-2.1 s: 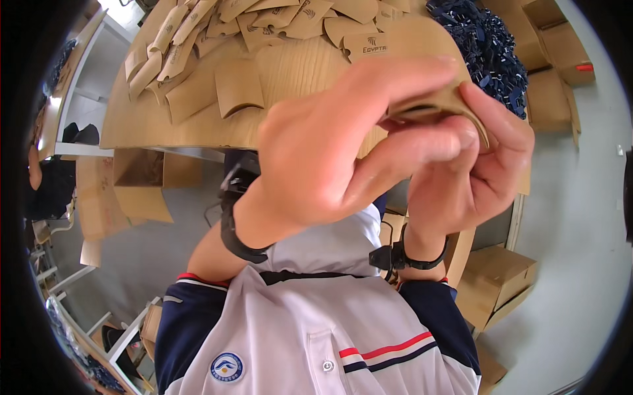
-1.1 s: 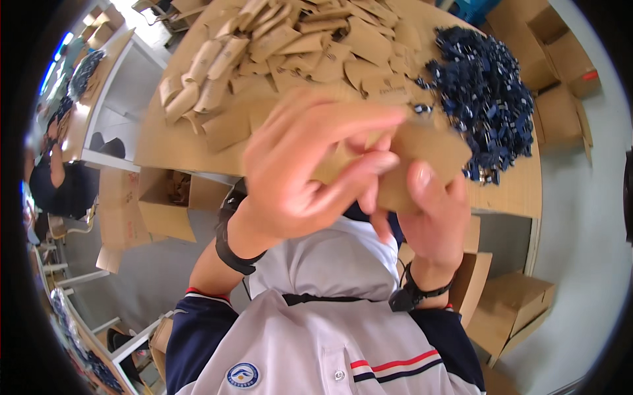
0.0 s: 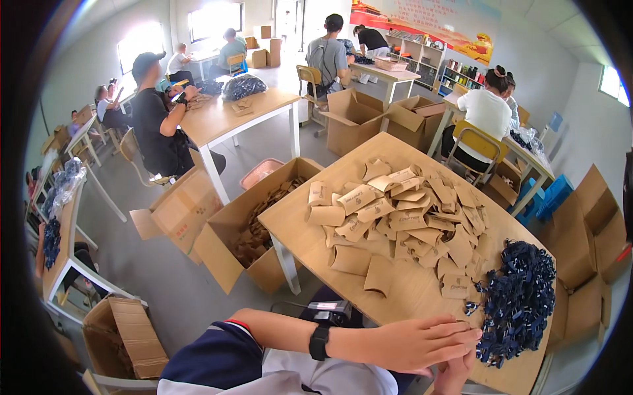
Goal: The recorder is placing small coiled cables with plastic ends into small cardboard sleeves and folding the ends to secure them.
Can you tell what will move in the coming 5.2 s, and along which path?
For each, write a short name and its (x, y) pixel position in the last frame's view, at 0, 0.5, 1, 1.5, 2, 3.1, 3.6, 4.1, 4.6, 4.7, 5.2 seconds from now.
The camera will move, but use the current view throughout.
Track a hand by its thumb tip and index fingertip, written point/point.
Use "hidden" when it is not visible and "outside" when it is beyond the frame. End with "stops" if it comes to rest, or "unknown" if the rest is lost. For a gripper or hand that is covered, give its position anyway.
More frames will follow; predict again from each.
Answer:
brown cardboard sleeve: (455, 348) (453, 352) (459, 331) (465, 306) (442, 372) hidden hidden hidden hidden hidden hidden
coiled navy earphone cable: hidden hidden hidden hidden hidden hidden hidden (538, 282) (538, 274) (532, 281) (472, 325)
left hand: (434, 371)/(469, 343) (436, 349)/(464, 334) (459, 333)/(463, 324) (449, 316)/(465, 311) (440, 356)/(437, 366) (419, 367)/(457, 334) (411, 360)/(449, 330) (417, 342)/(438, 329) (529, 284)/(534, 265) (524, 285)/(529, 274) (477, 319)/(441, 314)
right hand: (451, 342)/(450, 330) (469, 339)/(463, 335) (461, 340)/(463, 337) (460, 330)/(468, 323) (420, 369)/(434, 356) outside (493, 328)/(499, 316) (534, 281)/(538, 275) (578, 277)/(581, 266) (567, 286)/(564, 276) (479, 323)/(487, 291)

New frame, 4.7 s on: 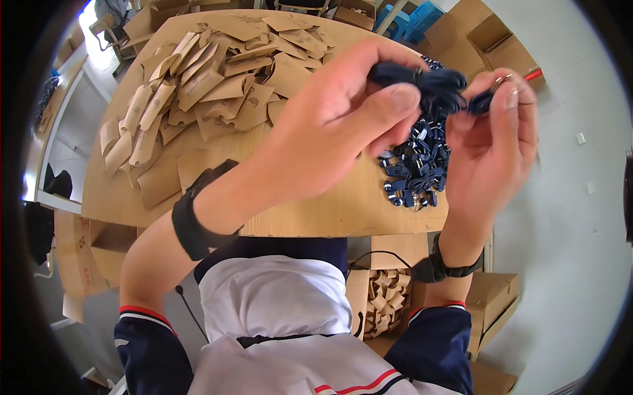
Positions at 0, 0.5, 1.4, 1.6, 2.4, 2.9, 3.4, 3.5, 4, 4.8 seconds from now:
brown cardboard sleeve: (158, 182) (158, 182) (158, 182) (158, 182) (248, 207) (308, 236) (273, 214) (267, 212) (269, 231) (309, 180)
coiled navy earphone cable: (430, 83) (342, 200) (316, 138) (280, 131) (429, 22) (251, 202) (273, 204) (256, 201) hidden hidden
left hand: (416, 91)/(418, 74) (343, 187)/(281, 198) (277, 176)/(272, 177) (208, 192)/(216, 153) (263, 221)/(265, 187) (330, 264)/(330, 239) (301, 234)/(309, 202) (291, 231)/(302, 205) (292, 239)/(300, 223) (309, 257)/(309, 223)
right hand: (513, 88)/(496, 71) (348, 199)/(343, 126) (332, 124)/(329, 110) (299, 128)/(289, 104) (472, 9)/outside (322, 199)/(248, 204) (288, 218)/(274, 195) (281, 217)/(260, 195) (287, 230)/(282, 206) (312, 244)/(325, 239)

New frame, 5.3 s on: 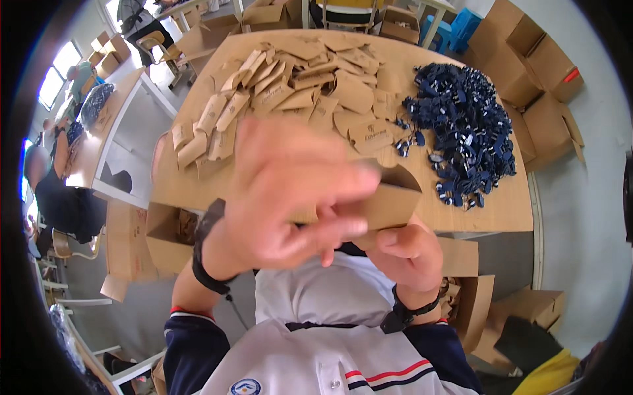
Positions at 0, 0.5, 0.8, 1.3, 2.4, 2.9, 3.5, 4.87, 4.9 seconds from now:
brown cardboard sleeve: (384, 202) (380, 195) (382, 238) (376, 204) (367, 225) (381, 197) (415, 236) (490, 295) (479, 293)
left hand: (353, 224)/(352, 198) (361, 199)/(346, 205) (377, 236)/(386, 184) (372, 212)/(391, 168) (343, 233)/(360, 206) (362, 183)/(368, 184) (402, 221)/(416, 218) (361, 232)/(371, 188) (355, 227)/(363, 187)
right hand: (372, 237)/(332, 191) (342, 212)/(347, 188) (347, 247)/(347, 212) (391, 164)/(360, 164) (381, 216)/(375, 206) (384, 211)/(401, 191) (395, 230)/(400, 206) (478, 280)/(498, 277) (472, 286)/(492, 283)

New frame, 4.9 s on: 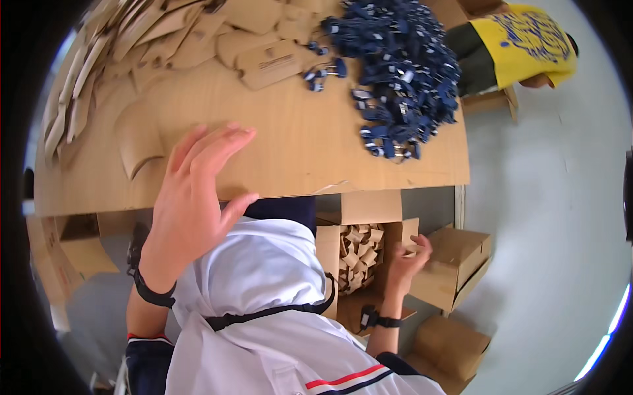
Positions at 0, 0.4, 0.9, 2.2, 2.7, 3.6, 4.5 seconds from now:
brown cardboard sleeve: (139, 141) (139, 141) (139, 141) hidden (122, 143) (120, 162) (190, 153)
coiled navy earphone cable: hidden hidden (404, 12) (362, 37) outside outside hidden
left hand: (248, 197)/(253, 140) (233, 180)/(233, 136) (208, 217)/(221, 160) (382, 10)/outside (146, 186)/(137, 148) (124, 167)/(127, 132) (222, 174)/(239, 119)
right hand: (402, 240)/(424, 236) (396, 112)/(392, 100) (402, 13)/outside (369, 38)/(360, 27) outside outside unknown

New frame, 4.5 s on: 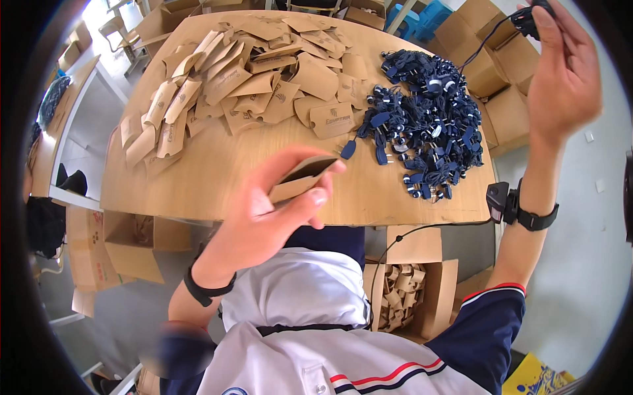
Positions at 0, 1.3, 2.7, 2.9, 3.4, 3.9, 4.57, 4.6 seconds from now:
brown cardboard sleeve: (302, 179) (291, 191) (332, 228) (325, 213) (329, 219) (306, 222) (293, 206) (293, 208)
coiled navy earphone cable: (531, 20) (458, 142) (485, 112) (508, 158) (502, 177) (306, 208) (318, 209) (319, 211)
left hand: (323, 194)/(333, 162) (351, 204)/(342, 184) (360, 241)/(353, 223) (355, 233)/(350, 212) (357, 230)/(353, 216) (350, 234)/(352, 194) (329, 223)/(331, 201) (328, 223)/(330, 201)
right hand: (545, 14)/outside (482, 145)/(503, 117) (524, 108)/(536, 41) (556, 159)/(573, 93) (498, 194)/(522, 113) (349, 198)/(327, 198) (332, 207)/(315, 188) (334, 208)/(317, 187)

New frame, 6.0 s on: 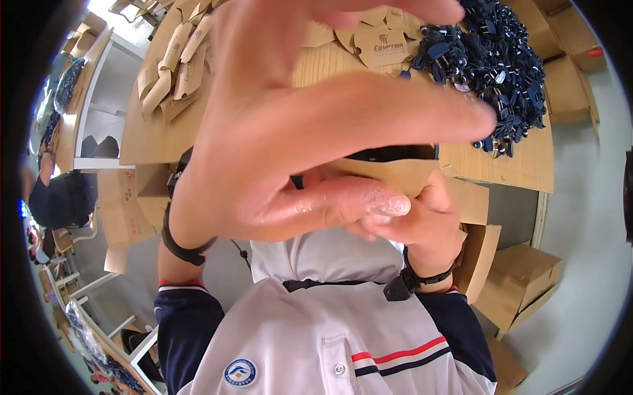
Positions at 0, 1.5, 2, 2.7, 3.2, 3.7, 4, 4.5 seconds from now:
brown cardboard sleeve: (391, 170) (447, 138) (392, 124) (398, 102) (402, 266) (435, 150) (438, 145) (519, 247)
left hand: (383, 202)/(397, 166) (400, 158)/(390, 179) (380, 151)/(401, 96) (376, 123)/(389, 103) (410, 230)/(426, 230) (428, 171)/(436, 156) (428, 142)/(432, 127) (277, 160)/(300, 112)
right hand: (379, 212)/(338, 123) (424, 148)/(426, 91) (407, 158)/(418, 136) (417, 142)/(431, 114) (392, 275)/(390, 246) (457, 127)/(411, 117) (451, 159)/(449, 133) (511, 261)/(506, 258)

